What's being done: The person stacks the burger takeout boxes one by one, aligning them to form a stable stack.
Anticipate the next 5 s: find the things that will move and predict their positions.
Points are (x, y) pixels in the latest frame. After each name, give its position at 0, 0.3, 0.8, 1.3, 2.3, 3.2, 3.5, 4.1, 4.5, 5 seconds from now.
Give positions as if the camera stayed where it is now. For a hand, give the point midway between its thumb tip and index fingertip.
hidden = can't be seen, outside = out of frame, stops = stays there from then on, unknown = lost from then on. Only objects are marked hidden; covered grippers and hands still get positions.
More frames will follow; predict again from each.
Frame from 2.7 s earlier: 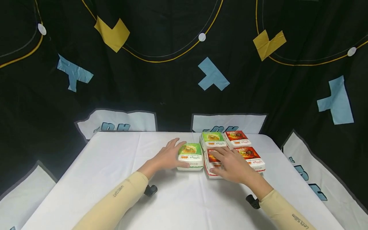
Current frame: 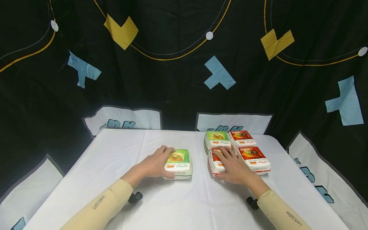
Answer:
red-topped burger box: (222, 162) (222, 162) (222, 162) (222, 163) (222, 163) (216, 158) (213, 157) (205, 155) (200, 154) (195, 152)
right hand: (208, 162) (208, 163) (209, 164) (210, 165) (210, 164) (205, 158) (202, 157) (195, 156) (189, 154) (183, 153)

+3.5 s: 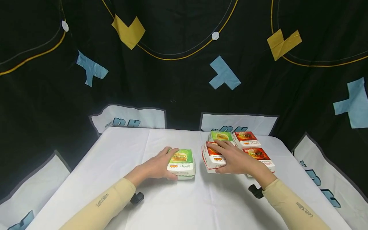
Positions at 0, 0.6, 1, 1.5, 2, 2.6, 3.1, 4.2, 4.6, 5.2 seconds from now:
red-topped burger box: (217, 157) (209, 155) (204, 153) (199, 151) (195, 151) (191, 152) stops
right hand: (206, 157) (198, 155) (193, 154) (187, 152) (183, 152) (181, 153) stops

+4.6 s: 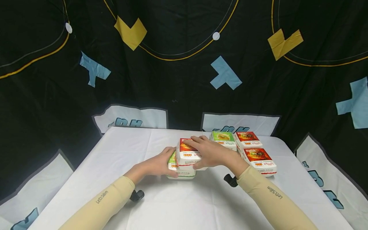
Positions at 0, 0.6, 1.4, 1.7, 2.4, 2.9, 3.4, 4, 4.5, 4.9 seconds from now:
red-topped burger box: (191, 154) (189, 154) (187, 153) (185, 153) (184, 153) (184, 153) (183, 153) stops
left hand: (175, 161) (175, 161) (174, 161) (175, 161) (175, 160) (176, 160) (174, 159) (174, 159) (174, 158) (169, 152)
right hand: (184, 155) (183, 154) (181, 154) (178, 154) stops

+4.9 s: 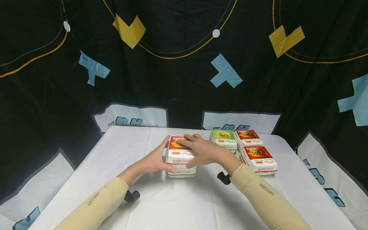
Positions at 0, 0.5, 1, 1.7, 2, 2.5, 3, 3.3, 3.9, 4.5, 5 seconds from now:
right hand: (177, 154) (177, 153) (177, 154) (177, 154) (177, 154) (181, 151) (194, 147) (203, 144) (219, 146) (227, 147) (232, 149)

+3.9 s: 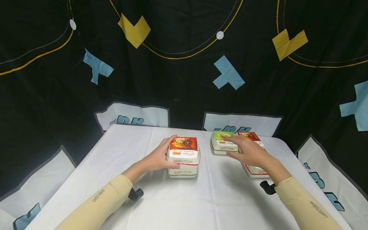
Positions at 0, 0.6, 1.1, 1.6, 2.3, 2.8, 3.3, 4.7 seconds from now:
right hand: (220, 147) (228, 149) (233, 151) (239, 153) (242, 156) (242, 159) stops

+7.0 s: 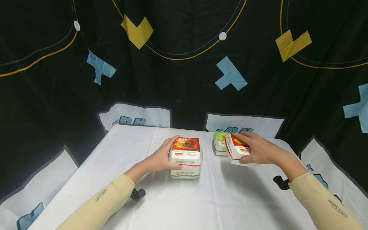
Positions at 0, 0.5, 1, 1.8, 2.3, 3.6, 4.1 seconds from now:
red-topped burger box: (243, 149) (236, 144) (229, 141) (217, 137) (208, 137) (194, 137) (193, 138)
right hand: (230, 147) (222, 142) (215, 140) (204, 136) (196, 135) (183, 136) (183, 138)

